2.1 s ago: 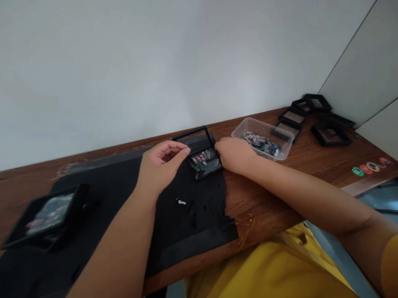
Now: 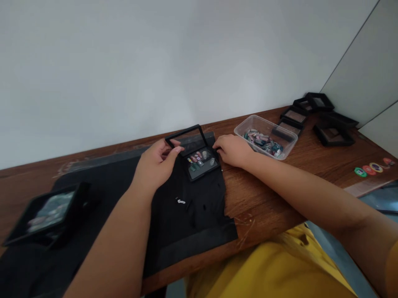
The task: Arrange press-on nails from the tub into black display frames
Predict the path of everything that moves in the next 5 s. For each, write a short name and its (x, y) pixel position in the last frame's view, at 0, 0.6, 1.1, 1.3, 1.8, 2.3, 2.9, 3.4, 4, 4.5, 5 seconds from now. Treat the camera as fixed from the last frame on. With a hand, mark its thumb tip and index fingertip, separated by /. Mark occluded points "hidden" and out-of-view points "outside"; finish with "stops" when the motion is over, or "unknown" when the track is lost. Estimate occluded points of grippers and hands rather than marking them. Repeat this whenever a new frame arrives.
right hand: (219, 149)/(213, 149) (215, 148)/(216, 149) (202, 156)/(202, 160) (205, 161)/(205, 164) (206, 158)/(205, 160) (211, 163)/(207, 161) (206, 162)/(207, 162) (203, 159)/(207, 161) (211, 161)/(210, 162) (209, 163)/(205, 160) (206, 161)/(204, 161)

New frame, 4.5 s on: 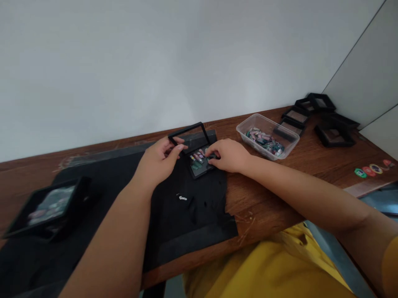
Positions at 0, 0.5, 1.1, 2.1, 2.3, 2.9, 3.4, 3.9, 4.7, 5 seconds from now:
green press-on nail: hidden hidden (199, 147) (210, 132) (210, 134) (210, 131) (205, 134) (205, 146) (205, 160) hidden
right hand: (210, 161)/(206, 158) (207, 159)/(205, 159) (195, 146)/(198, 150) (200, 129)/(197, 126) (199, 132)/(200, 129) (201, 130)/(199, 127) (198, 134)/(197, 132) (202, 147)/(195, 148) (209, 161)/(205, 164) (214, 156)/(209, 160)

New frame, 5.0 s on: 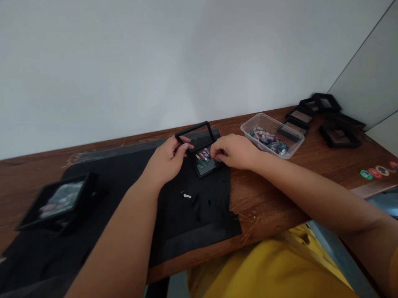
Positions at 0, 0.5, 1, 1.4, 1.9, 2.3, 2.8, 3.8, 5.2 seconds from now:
right hand: (218, 155)/(213, 159) (216, 158)/(210, 163) (213, 161)/(207, 158) (214, 155)/(197, 147) (209, 163)/(203, 156) (208, 163)/(206, 158) (211, 160)/(205, 154) (218, 160)/(221, 156) (214, 151)/(216, 151)

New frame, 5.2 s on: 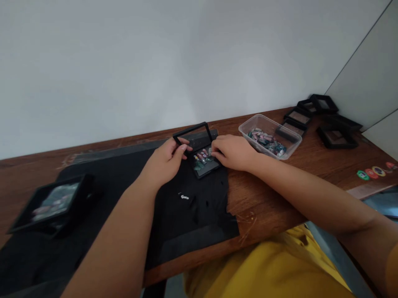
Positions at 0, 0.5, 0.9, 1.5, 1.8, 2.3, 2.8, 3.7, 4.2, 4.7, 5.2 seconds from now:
right hand: (212, 152)/(214, 152) (213, 147)/(210, 151) (212, 148)/(210, 153) (216, 156)/(208, 156) (214, 154)/(209, 157) (210, 153)/(208, 146) (206, 154)/(206, 149) (207, 156)/(208, 150) (214, 163)/(213, 157) (213, 161)/(216, 160) (211, 161)/(212, 158)

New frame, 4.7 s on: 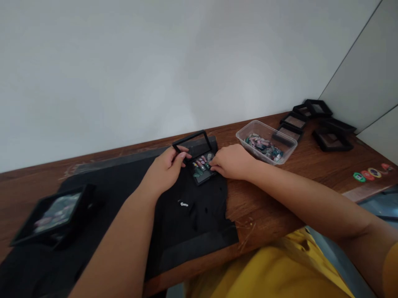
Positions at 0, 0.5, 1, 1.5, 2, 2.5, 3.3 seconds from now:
black display frame with press-on nails: (199, 160) (199, 160) (200, 161) (199, 163) (200, 165) (200, 164) (199, 169)
left hand: (184, 152)/(188, 151) (184, 153)/(187, 151) (185, 153)/(188, 149) (190, 157)/(192, 151) (191, 170)/(188, 149) (192, 166)/(189, 151) (189, 172)/(192, 149)
right hand: (212, 167)/(215, 166) (210, 167)/(211, 164) (202, 156)/(203, 147) (207, 148)/(208, 143) (206, 149)/(208, 146) (204, 150)/(206, 146) (207, 180)/(210, 176)

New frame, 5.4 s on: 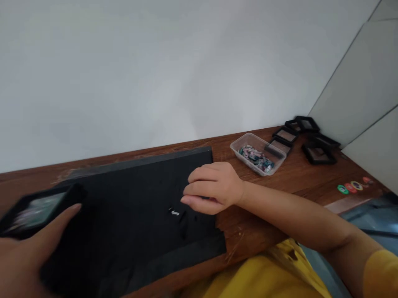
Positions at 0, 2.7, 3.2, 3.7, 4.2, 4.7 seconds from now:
empty black display frame: (318, 154) (318, 154) (319, 153) (330, 162) (271, 151) (190, 148)
right hand: (175, 199)/(185, 196) (303, 157)/(316, 132) (309, 159)/(331, 151) (329, 165)/(345, 156) (288, 163)/(275, 142) (197, 170)/(213, 137)

